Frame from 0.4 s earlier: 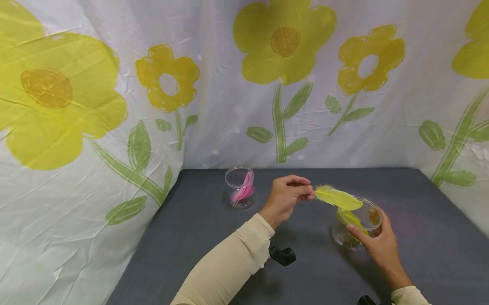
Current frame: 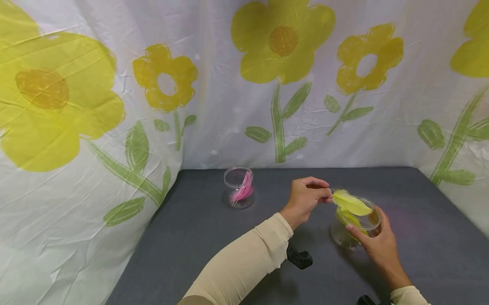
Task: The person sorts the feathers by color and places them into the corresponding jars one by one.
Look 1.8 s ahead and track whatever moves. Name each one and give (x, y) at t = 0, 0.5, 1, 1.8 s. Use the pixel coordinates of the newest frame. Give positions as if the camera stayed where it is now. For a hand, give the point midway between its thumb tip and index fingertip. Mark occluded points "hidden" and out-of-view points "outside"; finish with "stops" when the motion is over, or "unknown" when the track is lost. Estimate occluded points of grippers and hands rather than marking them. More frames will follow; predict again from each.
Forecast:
yellow feather: (351, 203) (359, 213) (354, 221) (347, 201)
clear jar with yellow feathers: (356, 225) (356, 224) (356, 224) (351, 206)
left hand: (326, 189) (341, 200) (346, 204) (331, 194)
right hand: (357, 213) (357, 213) (357, 214) (352, 198)

